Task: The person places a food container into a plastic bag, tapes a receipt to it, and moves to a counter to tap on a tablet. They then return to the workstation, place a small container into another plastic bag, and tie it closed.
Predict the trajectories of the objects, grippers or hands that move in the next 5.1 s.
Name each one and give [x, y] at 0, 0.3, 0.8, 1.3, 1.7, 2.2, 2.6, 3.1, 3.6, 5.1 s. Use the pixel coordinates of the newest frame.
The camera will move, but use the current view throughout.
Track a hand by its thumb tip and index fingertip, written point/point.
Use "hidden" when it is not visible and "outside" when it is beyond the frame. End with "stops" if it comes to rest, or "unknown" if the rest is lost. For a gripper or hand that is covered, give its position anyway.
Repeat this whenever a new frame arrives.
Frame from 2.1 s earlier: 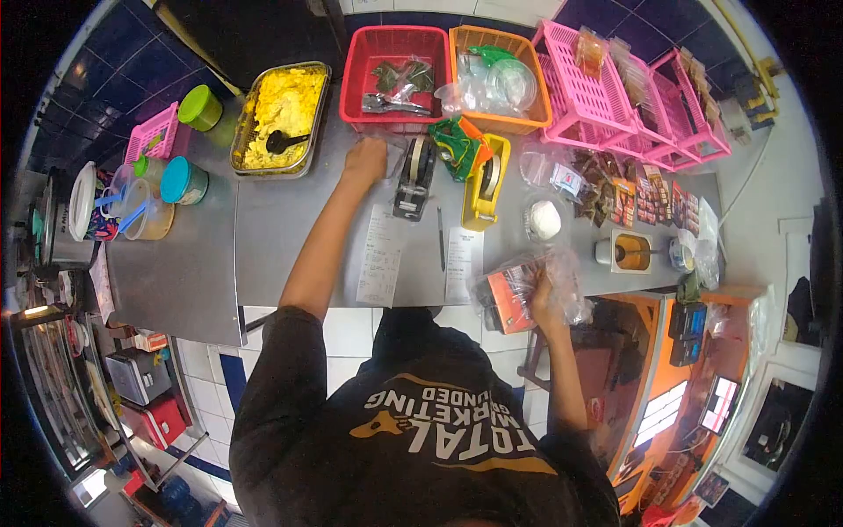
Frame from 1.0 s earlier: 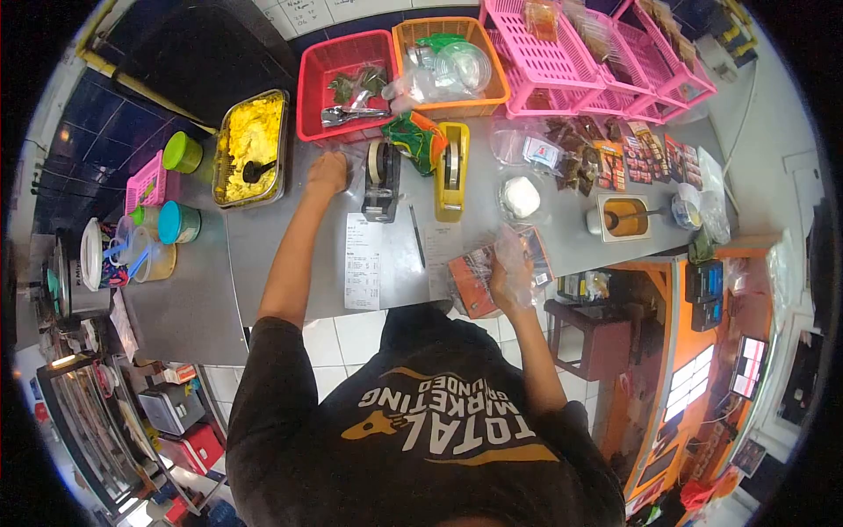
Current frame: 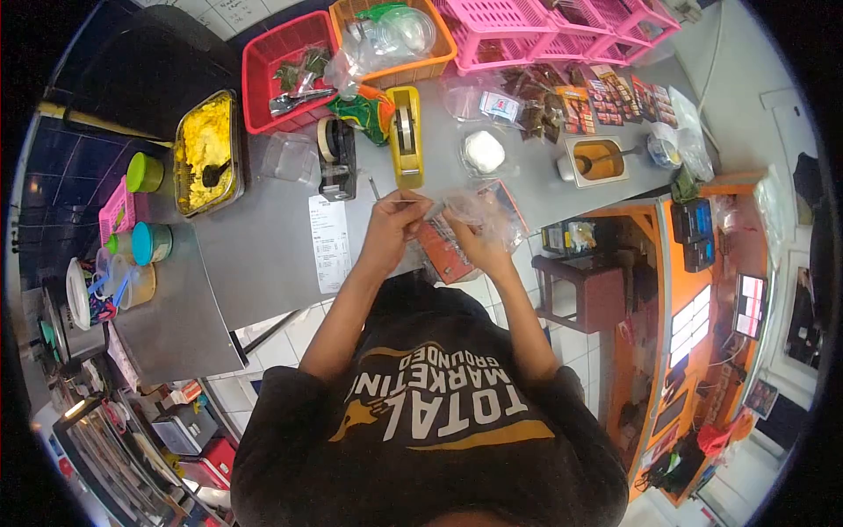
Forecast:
orange food box in a clear plastic bag: [466, 235] [465, 233] [469, 233] [482, 224] [475, 215] [464, 225] [475, 226] [471, 224] [459, 230] [448, 256]
left hand: [426, 204]/[425, 205] [430, 207]/[432, 204] [427, 220]/[427, 211] [469, 229]/[472, 221] [474, 231]/[474, 238] [478, 248]/[482, 242] [483, 239]/[479, 241] [489, 254]/[502, 244] [474, 248]/[468, 238] [327, 223]/[306, 219]
right hand: [451, 217]/[452, 203] [457, 214]/[452, 204] [459, 214]/[451, 205] [471, 209]/[464, 191] [490, 239]/[493, 236] [479, 237]/[477, 230] [496, 233]/[489, 227] [498, 242]/[496, 239] [486, 253]/[488, 258] [497, 248]/[498, 239]

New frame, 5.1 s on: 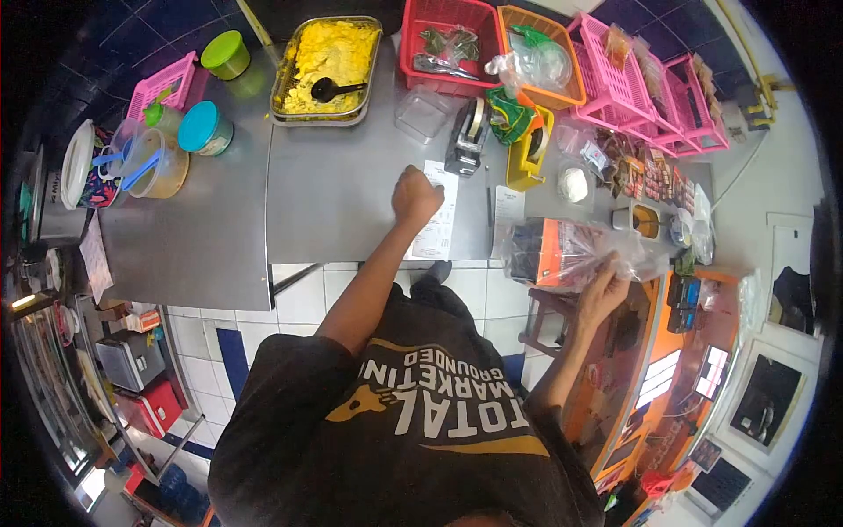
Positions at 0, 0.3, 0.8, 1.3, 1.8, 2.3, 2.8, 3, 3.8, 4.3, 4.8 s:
orange food box in a clear plastic bag: [564, 254] [552, 251] [341, 174] [318, 172] stops
long white paper receipt: [437, 215] [437, 215] [437, 215] [445, 214] [447, 222] [447, 184] [454, 182] [454, 182] [454, 206] [441, 209] [354, 156]
left hand: [441, 189]/[416, 177] [438, 190]/[424, 177] [306, 226]/[309, 201] [346, 245]/[346, 237] [441, 213]/[448, 209] [458, 176]/[456, 174] [453, 177]/[472, 180] [457, 179]/[479, 182] [470, 215]/[469, 212] [455, 219]/[456, 226] [348, 180]/[327, 161]
right hand: [613, 258]/[608, 253] [611, 259]/[602, 256] [365, 171]/[372, 164] [457, 223]/[473, 227] [464, 203]/[474, 209] [468, 150]/[469, 158] [466, 229]/[461, 236] [467, 230]/[463, 239] [490, 164]/[464, 170] [464, 175]/[458, 177] [358, 111]/[355, 114]

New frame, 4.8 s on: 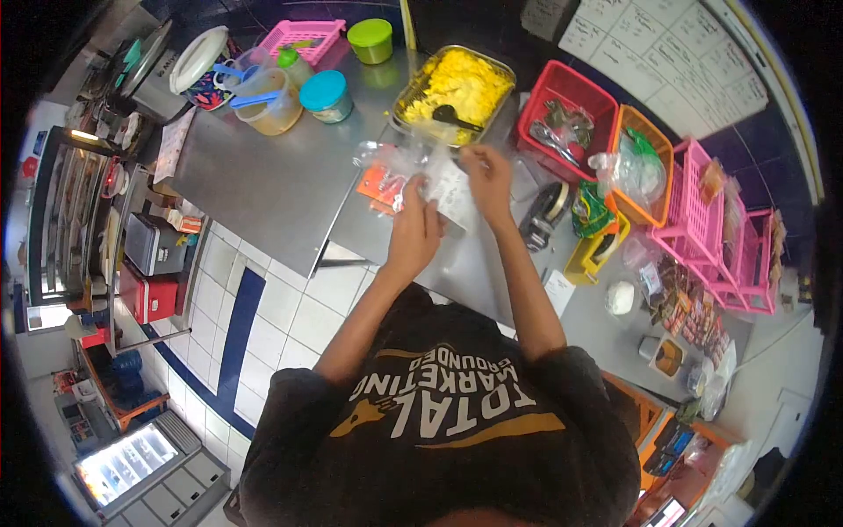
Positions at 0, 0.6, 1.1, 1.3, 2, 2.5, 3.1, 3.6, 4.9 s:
orange food box in a clear plastic bag: [395, 178] [406, 187] [408, 211] [405, 221] [528, 366] [562, 501] outside outside outside
long white paper receipt: [448, 188] [430, 191] [406, 227] [400, 232] [509, 385] [558, 508] outside outside outside
left hand: [434, 207]/[425, 182] [391, 209]/[384, 211] [355, 204]/[362, 196] [368, 213]/[386, 210] [546, 369]/[556, 331] [585, 506]/[588, 491] outside/[613, 523] outside [663, 517]/[670, 512]
right hand: [468, 151]/[464, 152] [426, 156]/[417, 148] [446, 187]/[449, 190] [433, 195]/[427, 198] [556, 391]/[556, 365] outside/[576, 508] outside outside outside

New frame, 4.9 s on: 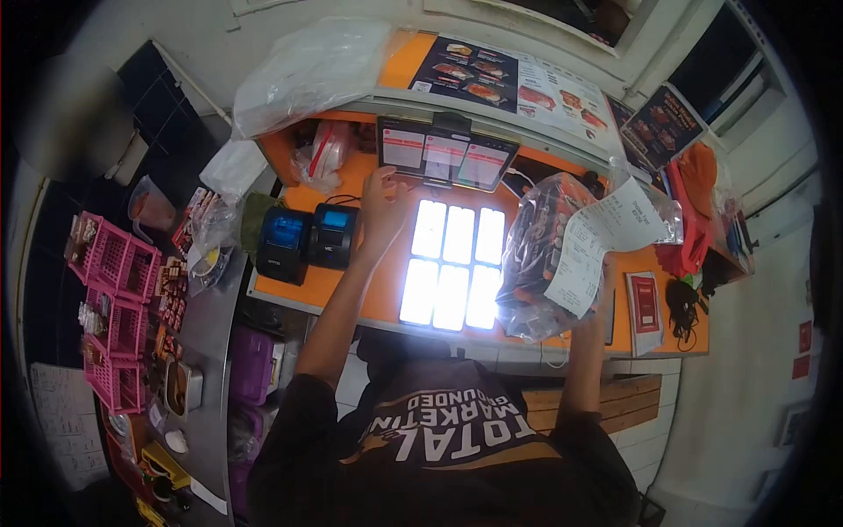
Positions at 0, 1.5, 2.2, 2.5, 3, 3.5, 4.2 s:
orange food box in a clear plastic bag: [547, 253] [541, 250] [532, 256] [527, 257] [565, 131] [522, 41] [510, 43]
long white paper receipt: [595, 244] [581, 239] [559, 241] [554, 231] [602, 102] [526, 16] hidden
left hand: [402, 186]/[390, 168] [444, 215]/[432, 165] [560, 219]/[553, 177] [563, 206]/[560, 190] [442, 144]/[435, 125] [435, 186]/[430, 138] [421, 205]/[410, 161]
right hand: [614, 255]/[572, 227] [596, 252]/[558, 226] [569, 243]/[540, 233] [564, 241]/[535, 231] [626, 119]/[578, 94] [560, 31]/[542, 21] [543, 45]/[538, 54]

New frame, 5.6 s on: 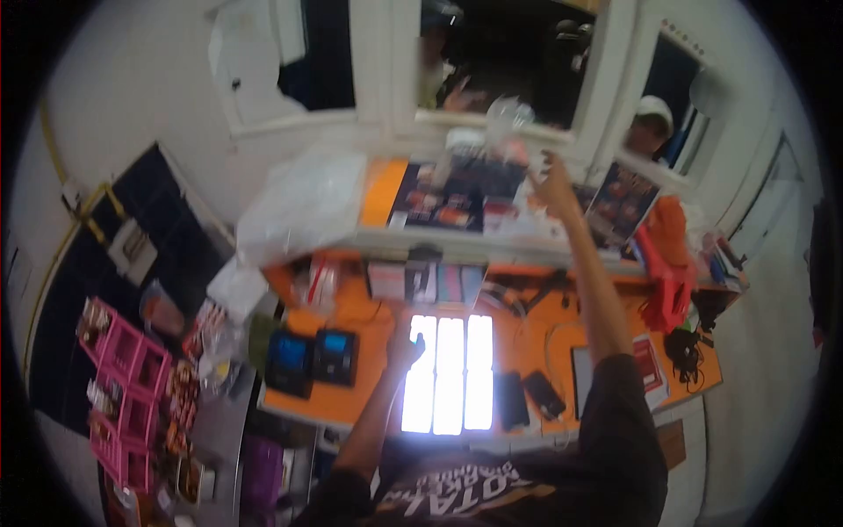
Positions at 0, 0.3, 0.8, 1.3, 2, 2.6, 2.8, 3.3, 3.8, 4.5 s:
orange food box in a clear plastic bag: [485, 169] [478, 160] [473, 169] [468, 159] [468, 159] [468, 159] hidden hidden hidden hidden
empty clear plastic bag: hidden hidden hidden hidden [235, 286] [228, 288] [201, 288] [221, 481] [306, 496] [323, 490]
left hand: [419, 334]/[413, 310] [422, 335]/[398, 306] [416, 346]/[407, 332] [321, 513]/[306, 498] [282, 520]/[281, 518] [252, 487]/[256, 486] [247, 483]/[251, 477] [221, 489]/[239, 475] [272, 510]/[280, 504] [300, 504]/[300, 497]
right hand: [525, 173]/[542, 152] [494, 160]/[523, 139] [480, 179]/[495, 151] [269, 378]/[268, 370] [230, 293]/[232, 292] [219, 278]/[222, 277] [193, 255]/[197, 254] [203, 468]/[205, 470] [391, 340]/[389, 328] [355, 384]/[354, 367]

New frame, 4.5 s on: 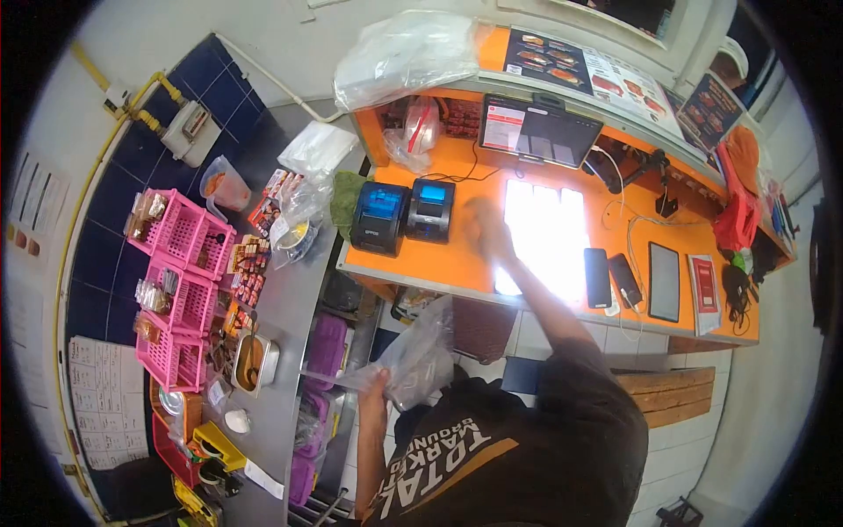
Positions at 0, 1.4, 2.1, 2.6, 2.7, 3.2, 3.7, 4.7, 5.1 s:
empty clear plastic bag: [412, 356] outside outside outside outside outside outside [229, 519] [229, 519]
left hand: [386, 374]/[384, 366] outside outside outside outside outside outside [203, 431]/[201, 424] [206, 404]/[201, 399]
right hand: [463, 230]/[465, 211] outside outside [360, 517]/[365, 515] [357, 512]/[364, 513] [319, 524]/[309, 522] outside [211, 410]/[206, 392] [212, 392]/[211, 386]

